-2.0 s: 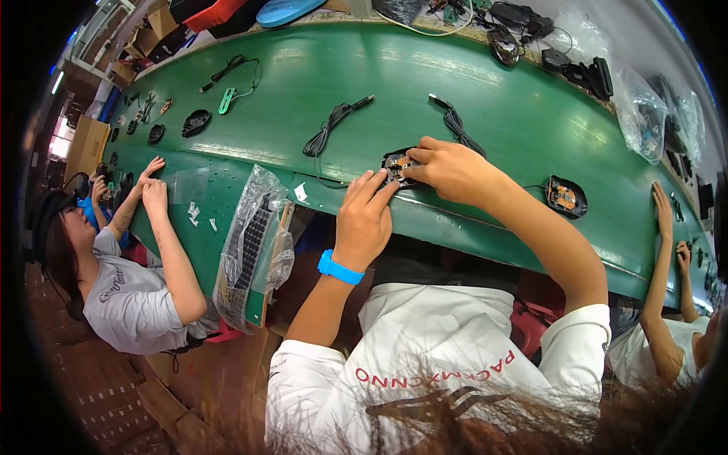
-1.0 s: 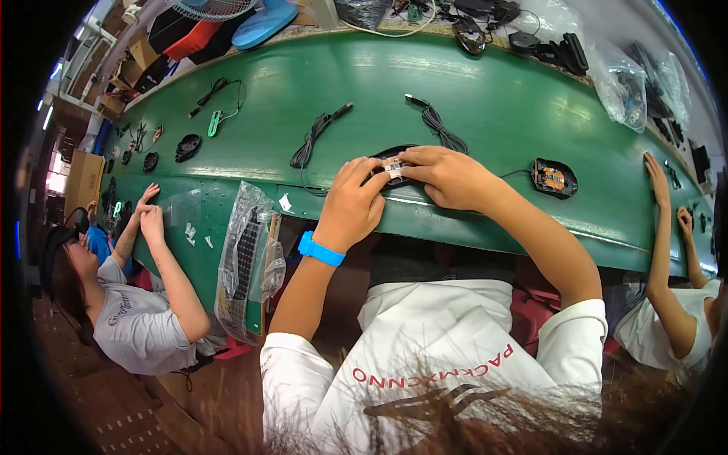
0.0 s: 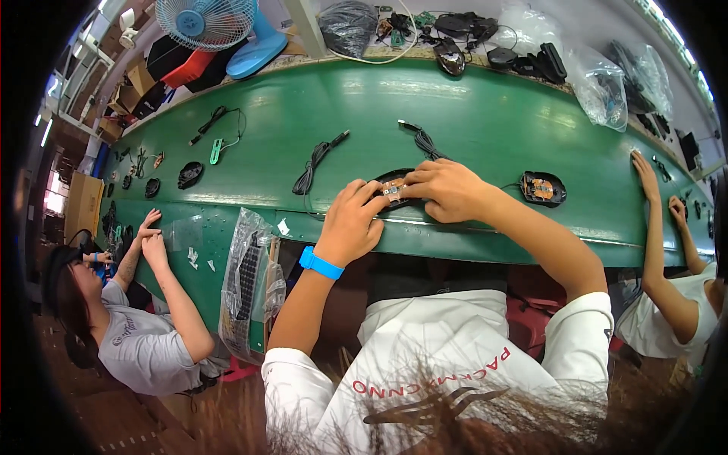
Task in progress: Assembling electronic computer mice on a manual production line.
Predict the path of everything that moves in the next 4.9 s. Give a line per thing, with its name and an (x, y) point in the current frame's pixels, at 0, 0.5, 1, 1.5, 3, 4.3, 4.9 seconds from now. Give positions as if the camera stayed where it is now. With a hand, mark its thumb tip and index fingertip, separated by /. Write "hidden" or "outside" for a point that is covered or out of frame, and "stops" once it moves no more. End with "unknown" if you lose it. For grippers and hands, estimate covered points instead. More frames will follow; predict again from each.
black mouse base shell: (395, 189) (398, 191) (400, 190) (409, 187) (440, 196) stops
mouse circuit board with USB cable: (394, 189) (398, 191) (400, 190) (407, 187) (436, 197) stops
black mouse base shell: (190, 174) (190, 174) (190, 174) (190, 174) (190, 174) (221, 137) (303, 173)
left hand: (371, 216)/(385, 201) (378, 216)/(390, 200) (385, 211)/(392, 199) (390, 212)/(398, 199) (326, 211)/(321, 192) (225, 161)/(221, 154) (302, 193)/(289, 181)
right hand: (428, 202)/(403, 191) (420, 214)/(395, 201) (413, 217)/(398, 202) (473, 177)/(459, 158) (591, 126)/(597, 116) (602, 129)/(605, 122) (600, 128)/(602, 124)

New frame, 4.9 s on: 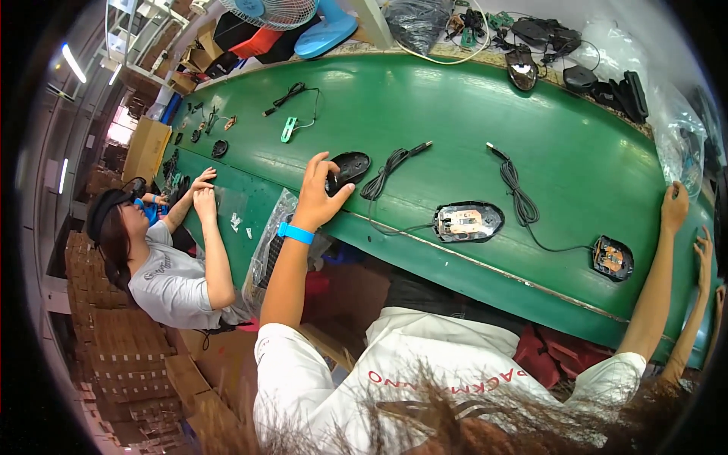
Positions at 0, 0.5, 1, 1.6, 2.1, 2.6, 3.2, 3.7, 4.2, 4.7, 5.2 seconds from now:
black mouse base shell: (347, 171) (349, 171) (347, 168) (340, 171) (343, 165) (349, 167) (358, 184) stops
mouse circuit board with USB cable: (289, 129) (289, 129) (289, 129) (289, 129) (289, 129) (289, 129) (301, 132) (328, 152) (364, 170) (359, 185) (350, 163)
left hand: (347, 186)/(336, 173) (356, 186)/(338, 161) (360, 185)/(348, 157) (356, 186)/(351, 159) (362, 189)/(358, 162) (359, 185)/(353, 160) (303, 140)/(302, 119) (340, 146)/(324, 120) (363, 170)/(361, 157) (362, 193)/(363, 161) (356, 175)/(355, 163)
right hand: (672, 187)/(675, 183) (648, 137)/(643, 124) (426, 146)/(423, 141) (369, 162)/(368, 159) (388, 146)/(391, 135) (578, 179)/(579, 178) (567, 188)/(569, 190) (472, 177)/(474, 147) (358, 175)/(362, 148) (381, 176)/(362, 142) (361, 168)/(362, 154)

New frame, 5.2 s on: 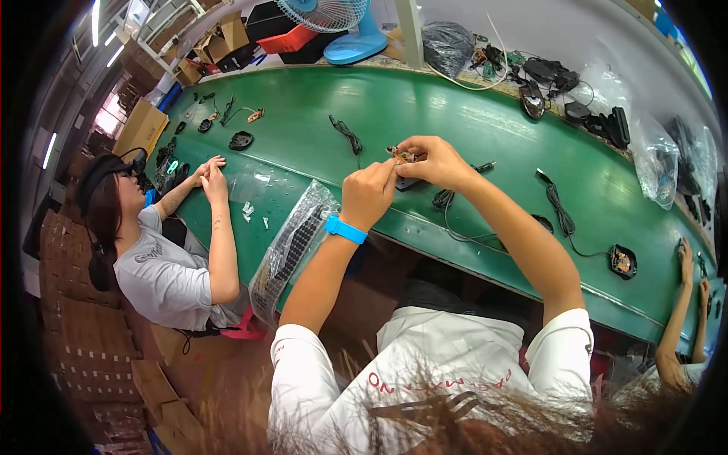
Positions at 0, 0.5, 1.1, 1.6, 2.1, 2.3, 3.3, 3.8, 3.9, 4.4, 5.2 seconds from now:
black mouse base shell: (408, 181) (408, 181) (408, 181) (408, 181) (408, 181) (408, 181) (427, 178) (428, 178) (429, 177) (432, 180) (446, 182)
mouse circuit board with USB cable: (404, 156) (415, 142) (421, 155) (427, 160) (432, 163) (434, 164) (436, 168) (429, 177) (428, 177) (430, 185) (445, 185)
left hand: (394, 172)/(395, 162) (387, 188)/(385, 177) (389, 188)/(389, 181) (392, 185)/(390, 184) (398, 184)/(395, 185) (400, 183)/(395, 184) (420, 204)/(425, 185) (420, 207)/(430, 190) (419, 207)/(430, 191) (416, 211)/(428, 199) (420, 209)/(438, 195)
right hand: (401, 165)/(401, 155) (426, 158)/(421, 138) (434, 171)/(426, 151) (437, 171)/(431, 152) (438, 175)/(434, 154) (440, 175)/(437, 156) (447, 176)/(446, 167) (448, 186)/(434, 179) (450, 185)/(434, 180) (454, 195)/(438, 191) (474, 199)/(454, 187)

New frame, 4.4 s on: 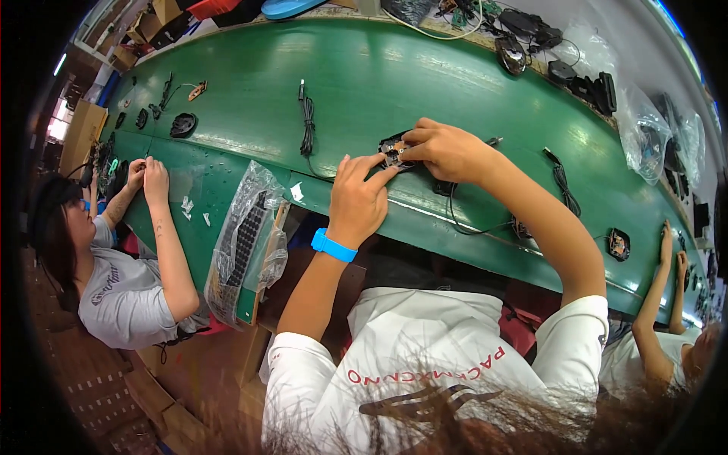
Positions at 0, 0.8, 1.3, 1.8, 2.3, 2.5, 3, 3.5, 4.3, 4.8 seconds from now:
black mouse base shell: (400, 150) (416, 150) (421, 152) (422, 153) (426, 156) (427, 154) (437, 153) (468, 162) stops
mouse circuit board with USB cable: (396, 152) (415, 151) (418, 153) (420, 154) (424, 157) (425, 155) (432, 153) (461, 162) stops
left hand: (379, 184)/(394, 169) (384, 181)/(405, 163) (390, 178)/(413, 162) (393, 178)/(419, 162) (396, 181)/(420, 165) (397, 181)/(420, 165) (409, 173)/(424, 161) (400, 187)/(415, 172) (359, 191)/(353, 174) (338, 191)/(337, 179)
right hand: (425, 162)/(405, 158) (449, 166)/(425, 153) (455, 175)/(429, 156) (454, 173)/(429, 151) (450, 182)/(430, 166) (448, 182)/(432, 168) (487, 177)/(474, 161) (602, 208)/(601, 193) (608, 161)/(619, 154) (609, 159)/(620, 153)

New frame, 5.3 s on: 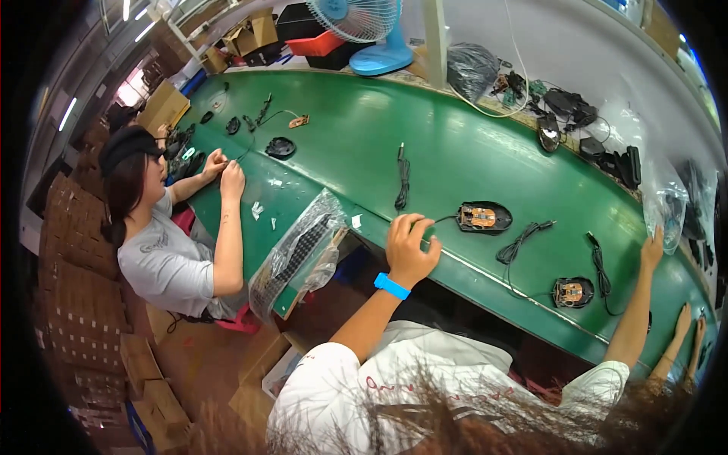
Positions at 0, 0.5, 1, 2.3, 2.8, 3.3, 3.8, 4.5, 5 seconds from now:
left hand: (431, 236)/(430, 222) (425, 233)/(425, 220) (415, 231)/(415, 213) (424, 232)/(414, 211) (425, 235)/(413, 212) (417, 236)/(416, 212) (482, 318)/(497, 310) (476, 363)/(483, 361) (484, 370)/(487, 369)
right hand: (653, 237)/(659, 223) (649, 239)/(655, 234) (649, 286)/(647, 278) (641, 254)/(643, 254) (636, 263)/(638, 263) (655, 225)/(657, 225) (553, 239)/(554, 233) (589, 248)/(587, 222) (577, 247)/(570, 216)

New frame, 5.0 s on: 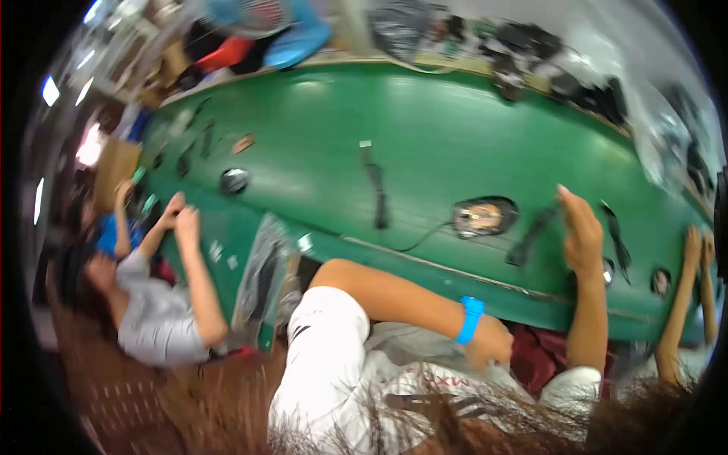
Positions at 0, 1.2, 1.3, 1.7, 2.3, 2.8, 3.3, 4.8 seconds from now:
black mouse base shell: (234, 181) (346, 181) (344, 181) (357, 194) (365, 196) (373, 194) (383, 193) (383, 193)
small clear plastic lens: (525, 161) (525, 161) (525, 161) (528, 165) (377, 181) (374, 193) (383, 193) (383, 193)
mouse circuit board with USB cable: (242, 143) (242, 143) (242, 143) (242, 143) (242, 143) (242, 143) (242, 143) (291, 144)
left hand: (484, 366)/(488, 362) (347, 185)/(341, 158) (347, 191)/(340, 163) (361, 206)/(344, 175) (365, 211)/(353, 179) (371, 217)/(366, 190) (314, 188)/(300, 164) (284, 156)/(280, 157)
right hand: (575, 218)/(561, 185) (542, 171)/(537, 150) (543, 176)/(539, 158) (532, 169)/(533, 160) (385, 177)/(384, 174) (419, 190)/(417, 180) (607, 199)/(605, 190) (572, 210)/(565, 201)

